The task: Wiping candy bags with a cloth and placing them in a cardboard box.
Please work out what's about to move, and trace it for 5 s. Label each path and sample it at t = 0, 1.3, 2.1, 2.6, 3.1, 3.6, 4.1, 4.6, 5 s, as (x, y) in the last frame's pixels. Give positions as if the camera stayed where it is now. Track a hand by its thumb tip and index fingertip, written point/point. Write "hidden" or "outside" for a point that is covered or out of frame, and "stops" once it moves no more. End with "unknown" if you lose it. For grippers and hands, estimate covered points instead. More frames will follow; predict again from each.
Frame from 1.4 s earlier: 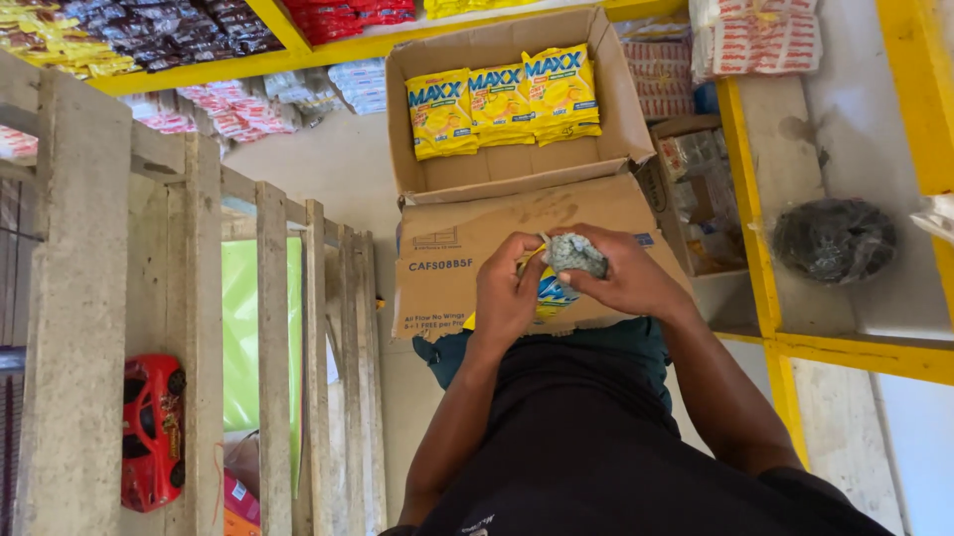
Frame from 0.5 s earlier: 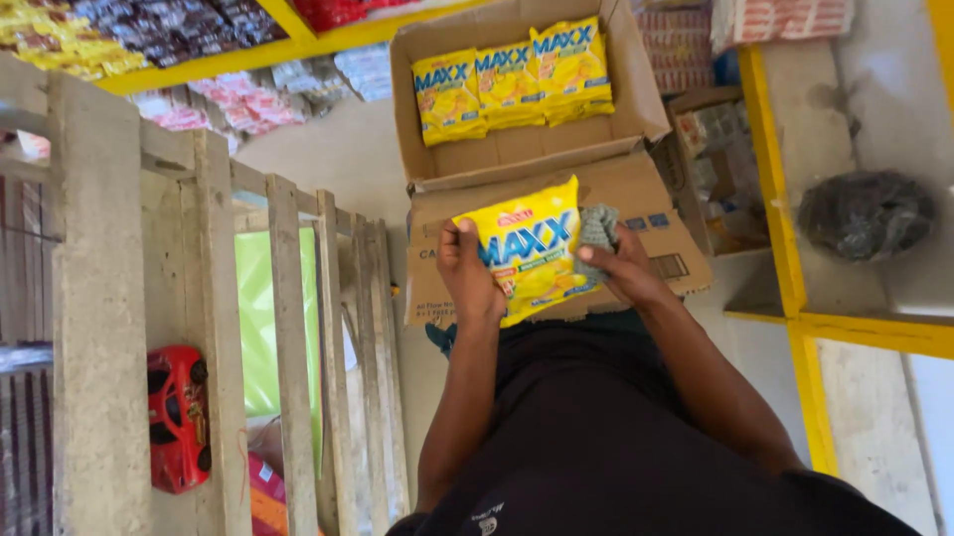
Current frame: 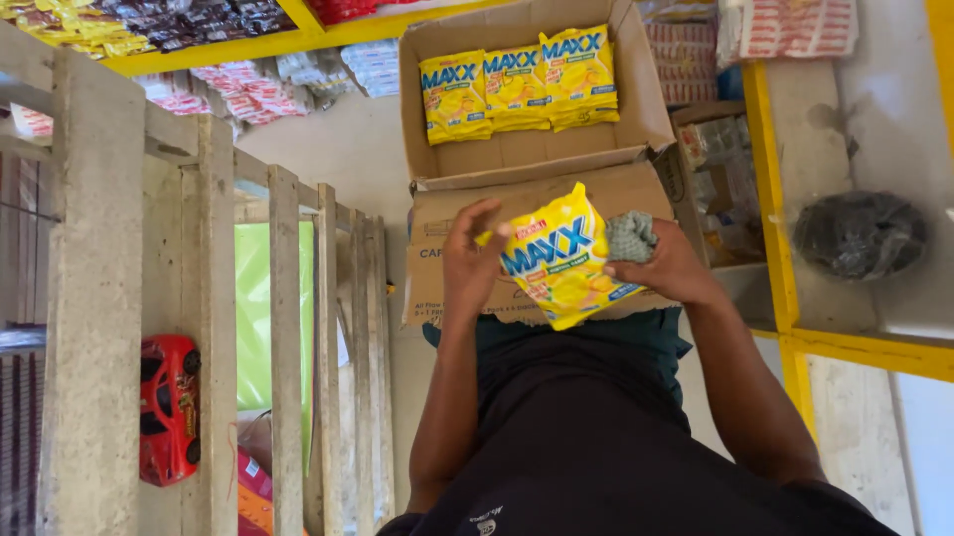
yellow MAXX candy bag: (563, 259) (550, 239) (560, 252) (534, 251) (546, 251) (553, 255) (567, 254) (561, 250) (550, 273)
grey-green knitted cloth: (630, 238) (633, 251) (597, 262) (596, 249) (636, 244) (616, 231) (616, 232) (655, 224) (596, 235)
left hand: (511, 226)/(497, 203) (495, 215)/(503, 209) (580, 243)/(578, 228) (579, 242)/(584, 245) (527, 215)/(534, 206) (549, 226)/(554, 213) (569, 233)/(573, 227) (551, 227)/(557, 222) (563, 231)/(567, 224)
right hand: (602, 273)/(619, 257) (618, 250)/(625, 221) (581, 273)/(580, 240) (571, 275)/(566, 215) (608, 256)/(602, 231) (584, 242)/(579, 217) (588, 244)/(598, 233) (639, 236)/(645, 218) (568, 251)/(569, 211)

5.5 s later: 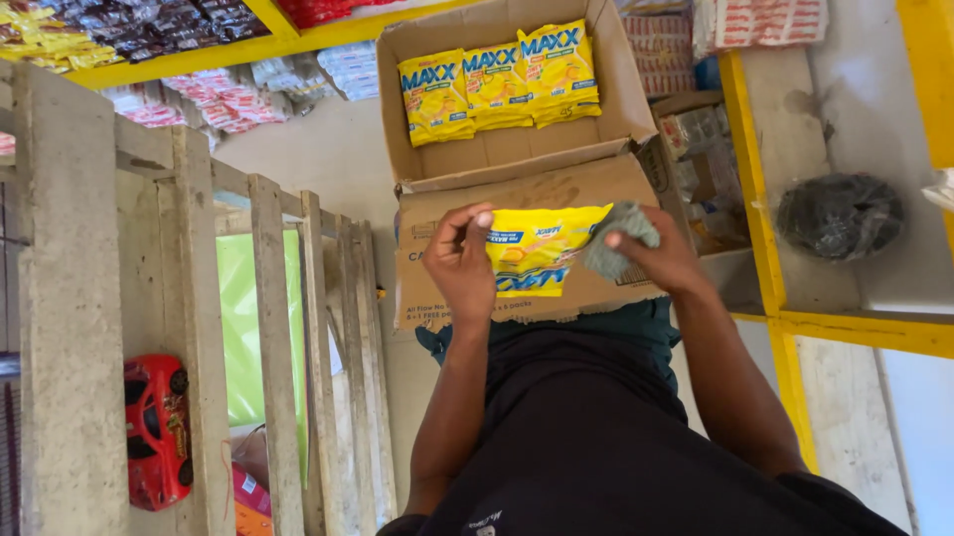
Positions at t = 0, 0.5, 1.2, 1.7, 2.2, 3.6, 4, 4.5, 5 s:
yellow MAXX candy bag: (537, 250) (528, 238) (590, 271) (571, 213) (563, 228) (581, 235) (585, 235) (577, 242) (573, 230)
grey-green knitted cloth: (619, 238) (584, 277) (624, 192) (563, 202) (621, 182) (634, 158) (656, 142) (578, 204) (572, 215)
left hand: (483, 216)/(488, 207) (463, 207)/(462, 201) (559, 297)/(566, 260) (549, 271)/(550, 231) (540, 286)/(536, 259) (566, 286)/(560, 257) (565, 285)/(569, 259) (568, 276)/(564, 253) (555, 281)/(551, 252)
right hand: (608, 243)/(608, 237) (556, 276)/(560, 256) (624, 219)/(606, 188) (533, 270)/(544, 208) (624, 160)/(622, 197) (674, 132)/(674, 123) (712, 120)/(710, 104) (633, 192)/(626, 184) (580, 238)/(610, 209)

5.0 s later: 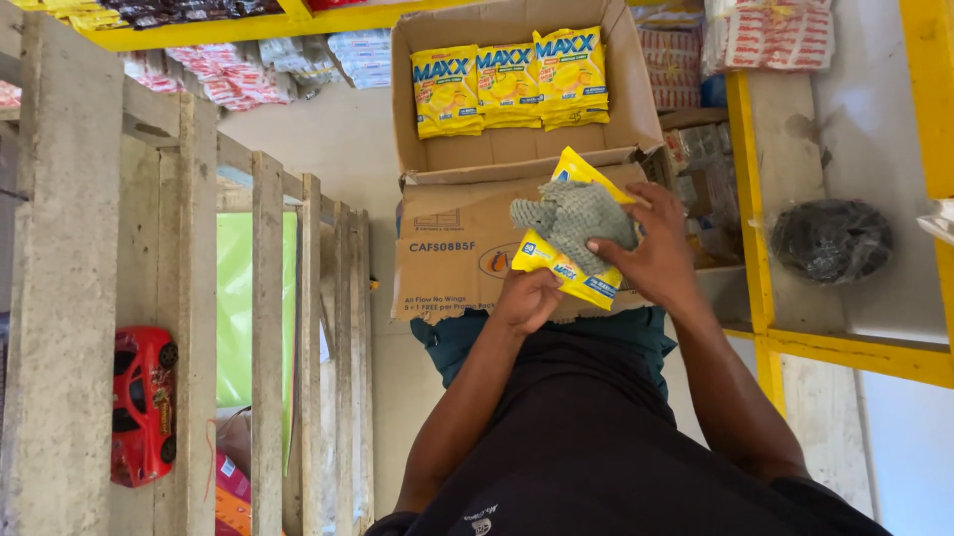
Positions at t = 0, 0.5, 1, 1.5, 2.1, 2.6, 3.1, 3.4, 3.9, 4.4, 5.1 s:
yellow MAXX candy bag: (578, 235) (578, 236) (576, 239) (577, 236) (572, 227) (575, 248) (565, 249) (567, 239) (549, 236) (544, 221) (543, 220)
grey-green knitted cloth: (583, 220) (675, 157) (599, 220) (574, 197) (549, 247) (605, 189) (560, 217) (616, 176) (556, 212) (550, 269) (615, 230)
left hand: (558, 285)/(555, 256) (558, 283)/(560, 258) (558, 285)/(560, 256) (551, 294)/(551, 272) (570, 282)/(564, 240) (557, 303)/(558, 268) (551, 306)/(553, 277) (549, 295)/(552, 260) (533, 294)/(540, 248) (519, 271)/(525, 244) (511, 285)/(526, 229)
right hand: (589, 243)/(620, 217) (662, 163)/(693, 145) (600, 205)/(639, 152) (590, 228)/(575, 182) (550, 284)/(529, 241) (612, 190)/(606, 162) (569, 229)/(546, 199) (628, 176)/(618, 152) (569, 233)/(549, 185) (558, 292)/(541, 245) (633, 202)/(621, 214)

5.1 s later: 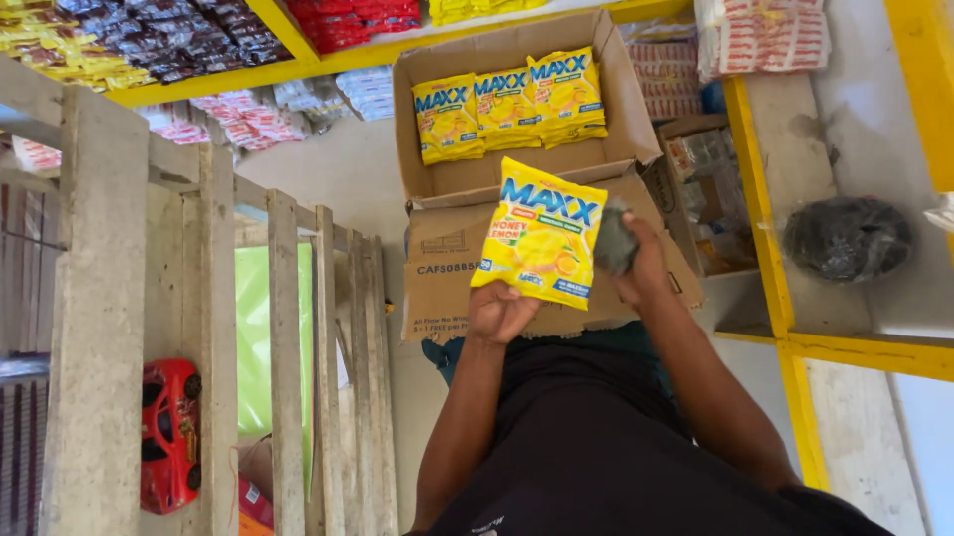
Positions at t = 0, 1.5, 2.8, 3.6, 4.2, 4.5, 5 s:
yellow MAXX candy bag: (541, 234) (555, 254) (551, 252) (538, 245) (532, 240) (549, 237) (555, 257)
grey-green knitted cloth: (613, 238) (539, 243) (603, 203) (608, 208) (598, 221) (534, 262) (599, 215)
left hand: (514, 298)/(526, 244) (554, 290)/(552, 254) (545, 283)/(540, 253) (524, 277)/(520, 248) (517, 273)/(512, 244) (544, 278)/(541, 247) (544, 293)/(539, 261)
right hand: (628, 211)/(618, 223) (535, 249)/(522, 212) (624, 177)/(620, 166) (613, 183)/(611, 163) (605, 194)/(594, 200) (527, 278)/(525, 232) (597, 193)/(588, 188)

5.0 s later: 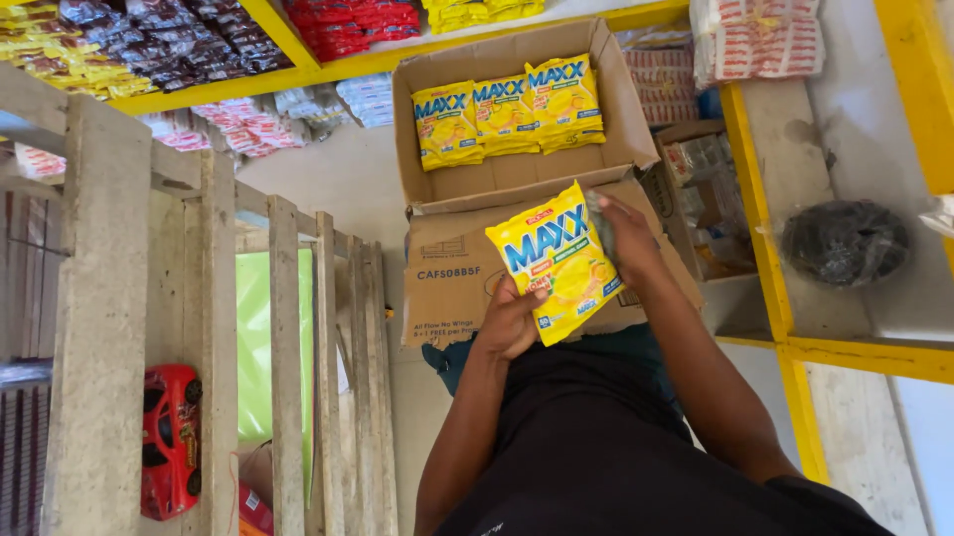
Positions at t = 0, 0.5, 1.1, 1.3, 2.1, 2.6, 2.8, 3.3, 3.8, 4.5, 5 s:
yellow MAXX candy bag: (556, 262) (540, 251) (542, 262) (542, 257) (525, 248) (537, 257) (535, 251) (554, 273) (541, 250) (525, 244) (531, 237)
grey-green knitted cloth: (599, 220) (566, 247) (618, 242) (612, 222) (587, 241) (594, 213) (547, 243) (577, 218) (541, 279) (532, 293) (534, 279)
left hand: (545, 298)/(541, 266) (541, 288)/(533, 257) (517, 302)/(520, 265) (524, 279)/(536, 258) (495, 264)/(529, 244) (506, 270)/(537, 254) (536, 283)/(541, 260) (548, 310)/(555, 275) (521, 293)/(538, 264) (501, 264)/(522, 255) (506, 254)/(530, 243)
right hand: (598, 199)/(588, 194) (564, 256)/(563, 213) (599, 262)/(595, 213) (597, 239)/(599, 202) (572, 254)/(589, 202) (600, 193)/(598, 176) (549, 255)/(544, 213) (568, 213)/(564, 198) (533, 296)/(526, 252) (523, 316)/(517, 267) (536, 293)/(518, 251)

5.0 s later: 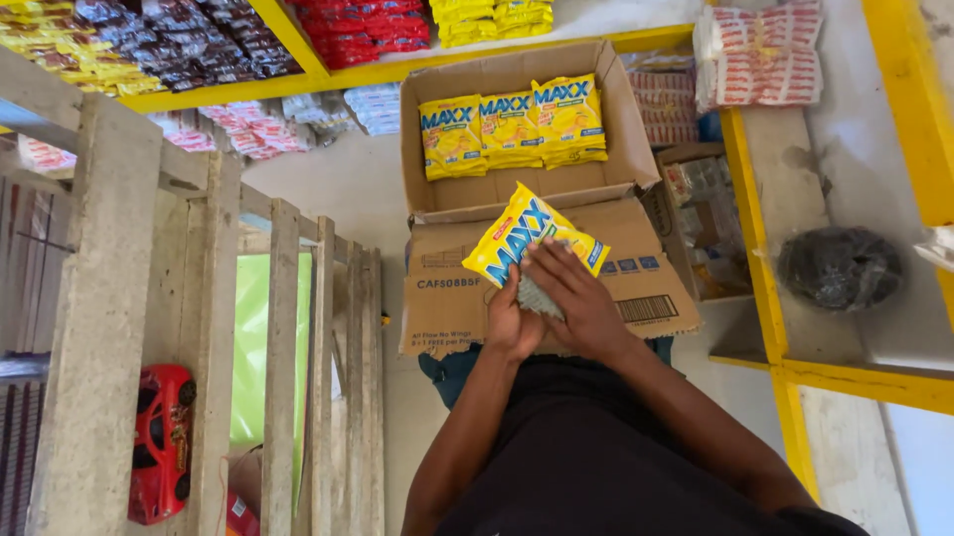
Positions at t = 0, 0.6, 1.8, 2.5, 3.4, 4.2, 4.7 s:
yellow MAXX candy bag: (534, 249) (538, 250) (558, 277) (558, 280) (537, 264) (532, 257) (547, 285)
grey-green knitted cloth: (537, 290) (558, 235) (586, 216) (580, 227) (641, 253) (542, 328) (540, 251)
left hand: (509, 264)/(532, 254) (538, 273)/(548, 257) (555, 303)/(560, 282) (550, 308)/(555, 282) (521, 295)/(535, 259) (492, 265)/(519, 255) (510, 278)/(546, 264)
right hand: (538, 304)/(521, 262) (560, 251)/(549, 208) (587, 223)/(572, 199) (583, 232)/(571, 209) (643, 241)/(639, 225) (539, 335)/(518, 305) (545, 263)/(518, 227)

